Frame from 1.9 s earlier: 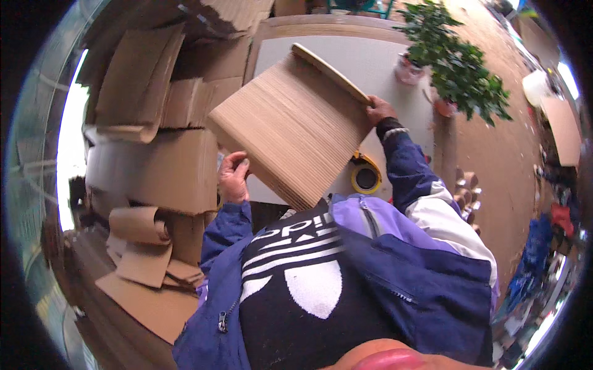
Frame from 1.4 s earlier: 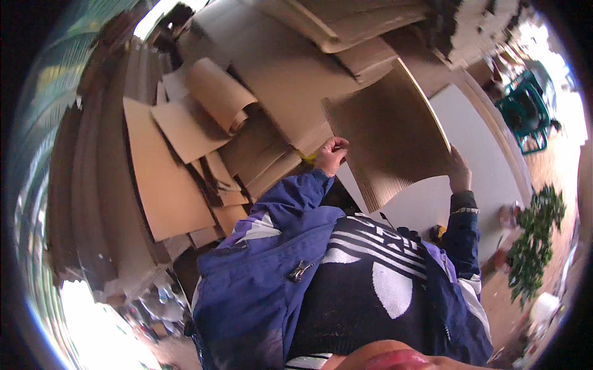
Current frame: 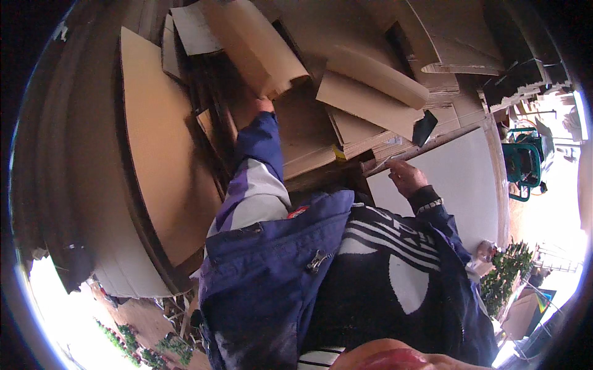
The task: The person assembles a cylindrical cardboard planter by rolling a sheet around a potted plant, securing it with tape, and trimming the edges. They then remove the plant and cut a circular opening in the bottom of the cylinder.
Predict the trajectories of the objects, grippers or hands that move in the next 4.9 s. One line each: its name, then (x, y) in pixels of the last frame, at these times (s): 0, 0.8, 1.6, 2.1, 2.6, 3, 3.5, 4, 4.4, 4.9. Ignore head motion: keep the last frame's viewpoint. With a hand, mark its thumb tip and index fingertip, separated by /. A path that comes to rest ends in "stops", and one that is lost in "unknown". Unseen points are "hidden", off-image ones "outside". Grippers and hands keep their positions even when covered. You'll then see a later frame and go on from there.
long curled corrugated cardboard sheet: (255, 48) (501, 134) (529, 257) (469, 214) (461, 210) (460, 208) (457, 202) (459, 199) (455, 193) (449, 189)
yellow tape dispenser: hidden hidden hidden (438, 270) (428, 273) (432, 290) (442, 286) (447, 284) stops
red and black utility knife: hidden hidden hidden (437, 280) (437, 280) (438, 278) (447, 277) (449, 293) stops
leafy plant in plastic-wrapped pot: (500, 282) (500, 282) (500, 282) (500, 282) (500, 282) (500, 282) (500, 282) (486, 307) stops
left hand: (263, 86)/(248, 85) (400, 156)/(412, 143) (461, 224)/(463, 194) (420, 187)/(419, 187) (412, 188)/(410, 187) (409, 193)/(407, 191) (404, 189)/(402, 187) (402, 191)/(400, 187) (399, 190)/(398, 185) (392, 188)/(390, 185)
right hand: (393, 176)/(388, 164) (501, 299)/(535, 230) (476, 245)/(488, 232) (427, 263)/(436, 259) (417, 270)/(423, 269) (424, 284)/(431, 280) (431, 282)/(436, 280) (463, 289)/(462, 286) (478, 288)/(475, 285) (472, 292)/(470, 289)

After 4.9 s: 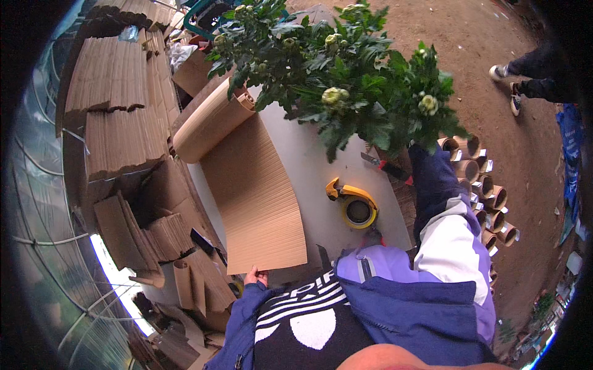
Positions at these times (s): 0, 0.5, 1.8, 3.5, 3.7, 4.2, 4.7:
leafy plant in plastic-wrapped pot: (385, 106) (388, 113) (267, 238) (259, 254) (256, 250) (265, 241) (265, 242)
pale blue-white plant label: hidden hidden (295, 230) (278, 255) (270, 273) (202, 252) (208, 248)
left hand: (253, 265)/(253, 262) (249, 263)/(249, 260) (318, 243)/(307, 230) (287, 248)/(284, 247) (283, 273)/(276, 267) (226, 253)/(225, 253) (309, 260)/(312, 258)
right hand: (395, 101)/(398, 93) (394, 111)/(398, 101) (316, 235)/(314, 205) (319, 239)/(300, 209) (319, 237)/(300, 207) (329, 232)/(308, 203) (327, 235)/(307, 203)

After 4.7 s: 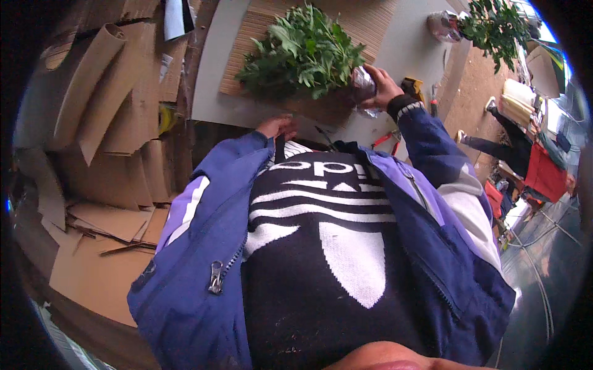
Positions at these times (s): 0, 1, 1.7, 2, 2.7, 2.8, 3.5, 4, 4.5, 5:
long curled corrugated cardboard sheet: (343, 23) (343, 36) (336, 13) (330, 12) (331, 48) (332, 49) (317, 30) (316, 22) (323, 30) (317, 15)
leafy plant in plastic-wrapped pot: (313, 60) (309, 61) (309, 59) (308, 56) (301, 80) (300, 79) (300, 79) (297, 68) (302, 69) (293, 53)
left hand: (287, 118)/(290, 117) (343, 103)/(345, 91) (341, 106)/(343, 105) (326, 116)/(331, 120) (334, 122)/(334, 116) (331, 117)/(330, 113) (354, 124)/(354, 125) (338, 96)/(340, 70) (347, 108)/(361, 91) (333, 97)/(352, 77)
right hand: (362, 104)/(365, 65) (358, 98)/(358, 59) (361, 99)/(364, 59) (362, 99)/(365, 59) (351, 116)/(348, 76) (350, 117)/(347, 77) (349, 113)/(348, 85) (349, 106)/(349, 73) (359, 114)/(346, 72) (348, 94)/(349, 46)

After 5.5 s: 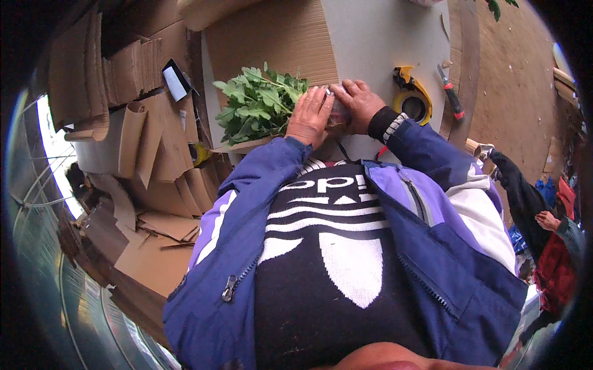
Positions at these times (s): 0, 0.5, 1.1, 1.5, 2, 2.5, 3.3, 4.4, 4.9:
long curled corrugated cardboard sheet: (273, 51) (268, 52) (269, 54) (271, 57) (269, 51) (261, 50) (263, 59) (251, 50) (268, 52)
leafy plant in plastic-wrapped pot: (273, 105) (278, 95) (277, 102) (273, 103) (277, 83) (271, 83) (288, 79) (259, 56) (276, 48)
left hand: (324, 128)/(332, 96) (324, 114)/(322, 82) (326, 122)/(327, 120) (330, 116)/(326, 112) (322, 87)/(322, 70) (305, 74)/(296, 68) (270, 76)/(264, 84) (318, 80)/(314, 50) (273, 51)/(269, 61)
right hand: (342, 123)/(331, 86) (348, 112)/(347, 65) (349, 121)/(330, 78) (348, 118)/(324, 77) (360, 94)/(365, 66) (341, 108)/(333, 89) (345, 104)/(334, 81) (345, 81)/(323, 53) (340, 78)/(316, 37)

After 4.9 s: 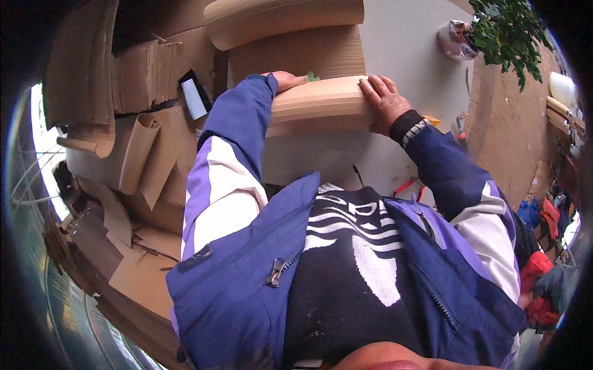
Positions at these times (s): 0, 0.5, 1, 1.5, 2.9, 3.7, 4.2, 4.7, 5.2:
long curled corrugated cardboard sheet: (306, 83) (308, 86) (304, 81) (299, 84) (312, 80) (298, 79) (305, 93) (311, 93) (313, 65)
leafy plant in plastic-wrapped pot: (313, 80) hidden hidden hidden (379, 113) (380, 113) (382, 113) (385, 119) hidden
left hand: (308, 81)/(298, 88) (317, 84)/(320, 86) (299, 80)/(300, 87) (285, 83)/(281, 85) (351, 141)/(354, 100) (356, 124)/(353, 77) (355, 132)/(358, 89) (353, 145)/(365, 103) (358, 125)/(360, 99)
right hand: (375, 124)/(362, 80) (377, 122)/(362, 76) (377, 116)/(360, 70) (379, 108)/(359, 65) (367, 137)/(359, 116) (371, 128)/(359, 81) (370, 137)/(385, 103) (369, 139)/(365, 120) (373, 135)/(378, 94)

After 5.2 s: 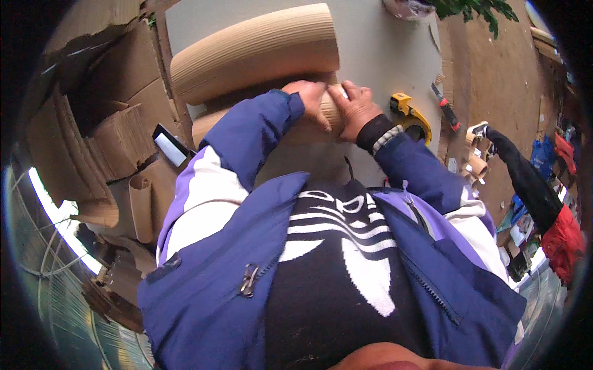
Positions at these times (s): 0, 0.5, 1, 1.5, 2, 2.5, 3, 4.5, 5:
long curled corrugated cardboard sheet: (259, 83) (279, 99) (302, 78) (306, 80) (276, 99) (279, 97) (269, 92) (264, 63) (281, 105)
leafy plant in plastic-wrapped pot: hidden hidden hidden hidden hidden (364, 117) hidden (341, 64) (359, 121)
left hand: (322, 129)/(320, 98) (360, 137)/(358, 120) (390, 114)/(389, 101) (380, 102)/(381, 96) (340, 146)/(332, 112) (337, 131)/(332, 105) (340, 122)/(331, 92) (325, 97)/(312, 51) (337, 148)/(331, 101)
right hand: (342, 132)/(333, 89) (363, 151)/(358, 104) (382, 132)/(371, 95) (390, 140)/(383, 89) (356, 148)/(349, 122) (355, 140)/(344, 124) (357, 140)/(340, 95) (331, 82)/(348, 51) (349, 149)/(371, 109)

